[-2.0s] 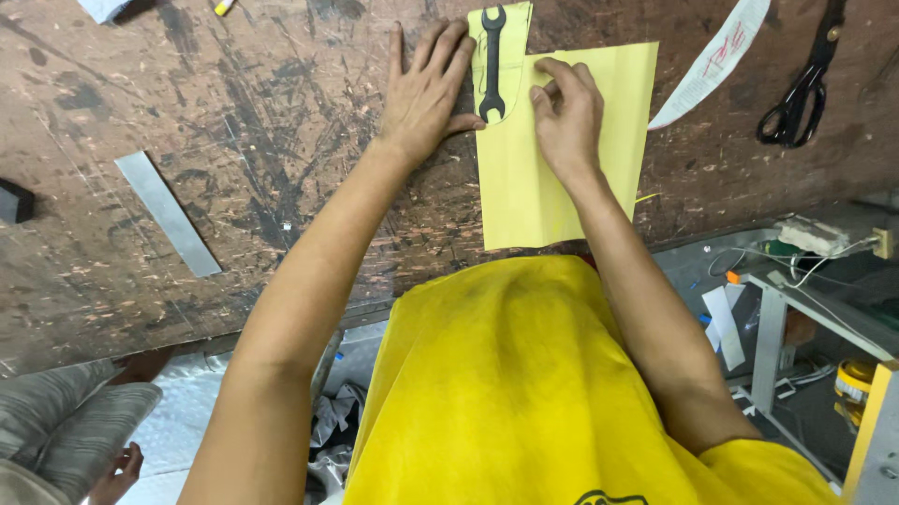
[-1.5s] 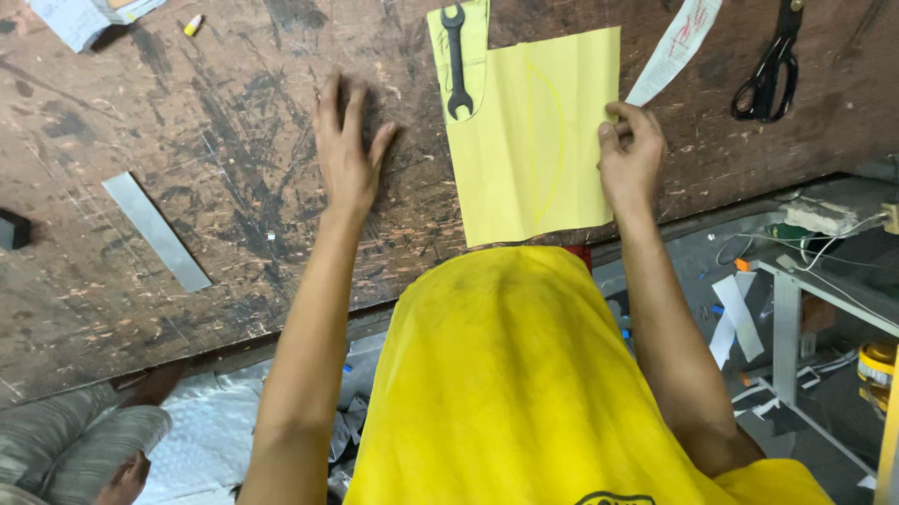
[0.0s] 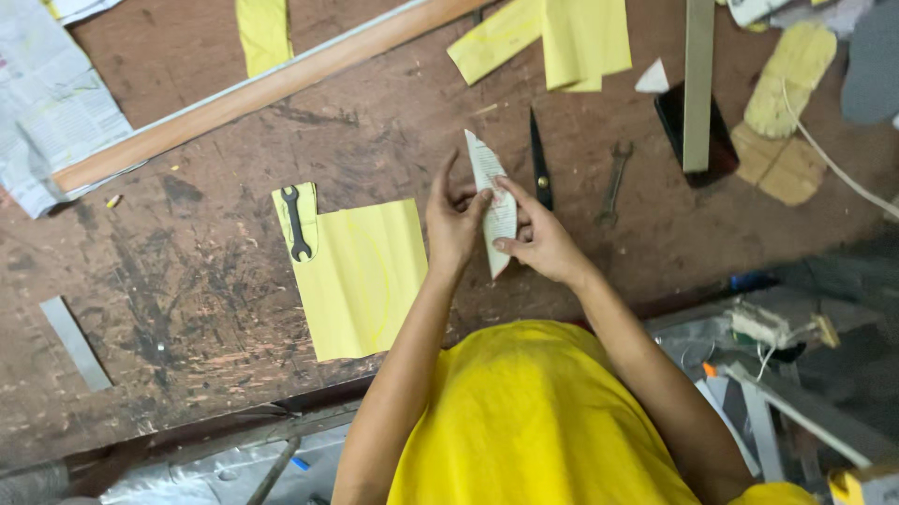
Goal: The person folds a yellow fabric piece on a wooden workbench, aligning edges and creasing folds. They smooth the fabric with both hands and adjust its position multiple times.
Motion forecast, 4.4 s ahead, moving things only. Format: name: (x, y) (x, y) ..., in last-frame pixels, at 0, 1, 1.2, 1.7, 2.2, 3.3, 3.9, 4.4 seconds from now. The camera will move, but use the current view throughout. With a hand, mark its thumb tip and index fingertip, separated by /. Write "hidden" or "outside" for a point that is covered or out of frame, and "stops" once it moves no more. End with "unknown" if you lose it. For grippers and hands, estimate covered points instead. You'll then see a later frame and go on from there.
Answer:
white leaf-shaped paper pattern with red writing: (493, 201) (601, 53) stops
long narrow yellow strip: (496, 41) (500, 76) (484, 101) (412, 179) (444, 182) (418, 164) (411, 159) (435, 110)
wide folded yellow sheet: (586, 39) (586, 39) (586, 39) (586, 39) (586, 39) (586, 39) outside outside
left hand: (488, 195)/(452, 150) (458, 116)/(452, 109) (432, 166)/(431, 164) (291, 169)/(286, 144) (327, 172)/(317, 150) (391, 167)/(352, 181) (411, 152)/(361, 137) (441, 117)/(413, 92)
right hand: (498, 245)/(498, 181) (601, 113)/(634, 72) (556, 109)/(565, 69) (449, 191)/(440, 183) (547, 176)/(538, 170) (505, 193)/(501, 178) (505, 100)/(536, 34) (603, 44)/(604, 6)

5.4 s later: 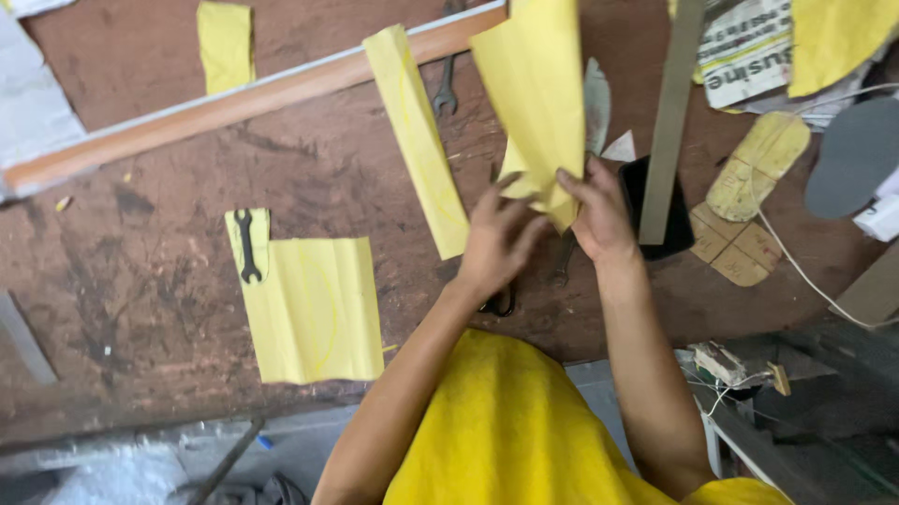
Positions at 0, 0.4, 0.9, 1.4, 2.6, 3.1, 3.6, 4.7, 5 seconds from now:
wide folded yellow sheet: (537, 101) (496, 177) outside (707, 22) stops
left hand: (543, 225)/(536, 191) (502, 177)/(459, 140) (356, 183)/(331, 159) (341, 165)/(318, 149) (352, 158)/(327, 140) stops
right hand: (562, 175)/(553, 151) (537, 211)/(533, 176) (750, 30)/outside outside unknown

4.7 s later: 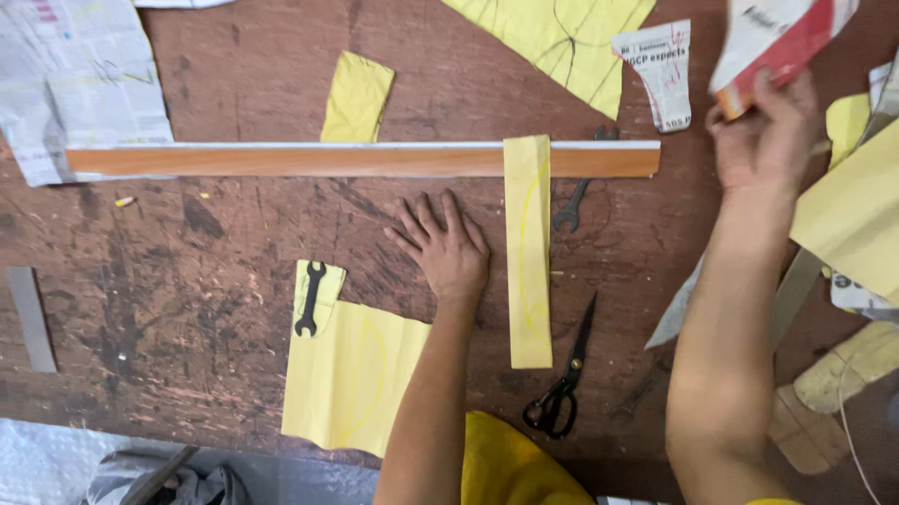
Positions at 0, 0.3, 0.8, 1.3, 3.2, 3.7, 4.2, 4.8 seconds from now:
red and white paper pattern: (777, 45) (637, 99) (739, 84) hidden hidden hidden (638, 244) hidden
small white newsprint pattern: (662, 67) (662, 67) (736, 36) hidden hidden hidden hidden hidden
curved yellow pattern piece with black lines: outside outside outside hidden hidden (570, 130) (470, 422) (371, 453)
left hand: (468, 223)/(445, 195) (466, 224)/(442, 195) (463, 223)/(438, 195) (476, 226)/(450, 196) (485, 241)/(460, 212) (464, 235)/(439, 209) (460, 418)/(448, 365) outside/(278, 446)
right hand: (745, 87)/(764, 62) (648, 115)/(692, 90) (763, 105)/(817, 86) (460, 230)/(472, 201) unknown

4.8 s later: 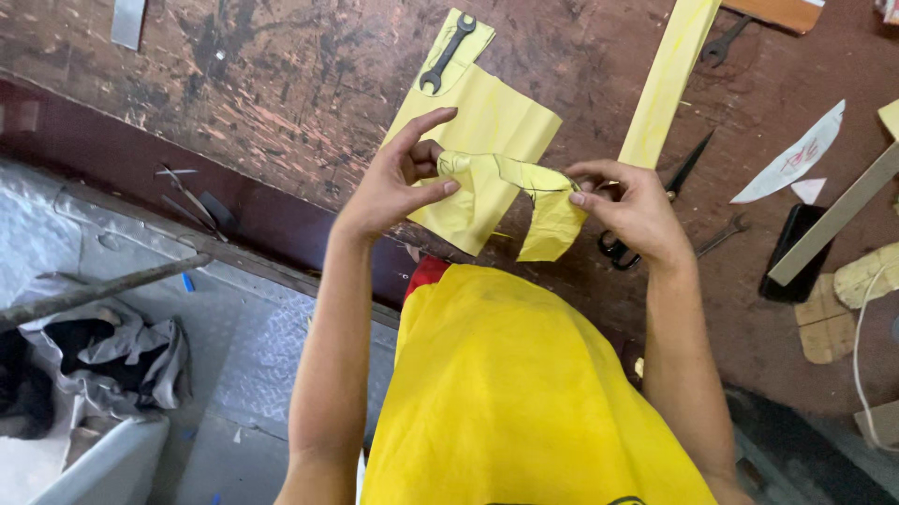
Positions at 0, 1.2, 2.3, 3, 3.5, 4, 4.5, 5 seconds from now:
curved yellow pattern piece with black lines: (517, 182) (369, 70) (386, 81) (442, 90) (456, 78) (490, 53) (643, 21) (444, 26)
square creased yellow sheet: (478, 137) (478, 137) (478, 137) (478, 137) (478, 137) (464, 151) (398, 139) (412, 94)
left hand: (455, 192)/(457, 117) (356, 29)/outside (359, 59)/(395, 49) (435, 112)/(413, 74) (437, 115)/(396, 79) (426, 106)/(403, 91) (365, 79)/(362, 75) (400, 95)/(411, 82)
right hand: (574, 197)/(571, 173) (338, 155)/(352, 133) (411, 137)/(434, 93) (467, 155)/(481, 114) (509, 70)/(518, 10) (496, 59)/(498, 50) (658, 16)/outside (446, 7)/outside

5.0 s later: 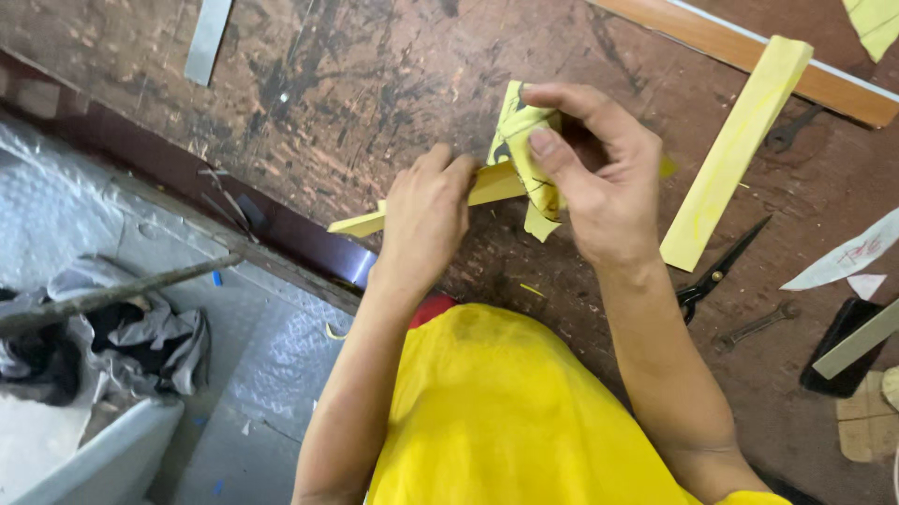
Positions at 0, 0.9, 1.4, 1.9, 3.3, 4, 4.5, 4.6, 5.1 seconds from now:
curved yellow pattern piece with black lines: (531, 157) (541, 148) (520, 173) (506, 173) (346, 79) (452, 134) (443, 125) (447, 122) (447, 146)
square creased yellow sheet: (478, 187) (491, 185) (482, 180) (527, 160) (354, 149) (375, 148) (377, 151) (385, 148) (395, 164)
left hand: (463, 182)/(474, 169) (483, 183)/(495, 169) (498, 195)/(500, 166) (474, 173)/(474, 167) (355, 160)/(347, 156) (412, 188)/(415, 173) (432, 181)/(441, 145) (433, 182)/(443, 146) (431, 169)/(444, 139)
right hand: (533, 136)/(535, 102) (530, 172)/(535, 158) (525, 184)/(522, 173) (571, 193)/(567, 140) (527, 123)/(539, 87) (502, 203)/(514, 184) (463, 190)/(499, 172) (465, 188)/(497, 177) (471, 197)/(498, 189)

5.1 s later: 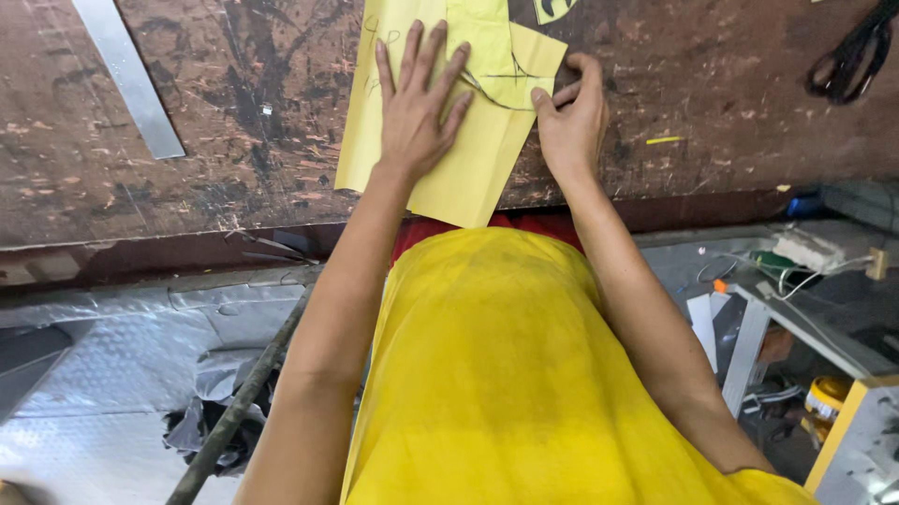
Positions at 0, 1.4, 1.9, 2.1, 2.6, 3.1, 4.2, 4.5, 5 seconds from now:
curved yellow pattern piece with black lines: (485, 49) (499, 39) (515, 39) (509, 33) (514, 58) (520, 56) (522, 77) (514, 79) (506, 78)
left hand: (468, 93)/(464, 44) (514, 109)/(509, 66) (520, 85)/(512, 43) (555, 89)/(513, 51) (556, 97)/(526, 55) (561, 102)/(526, 57) (529, 125)/(482, 100) (529, 119)/(495, 93) (527, 123)/(487, 97)
right hand: (538, 92)/(568, 59) (525, 120)/(531, 90) (581, 51)/(577, 17) (566, 62)/(563, 30) (561, 67)/(557, 30) (563, 68)/(559, 31) (548, 106)/(534, 87) (543, 102)/(528, 83) (536, 73)/(515, 34)

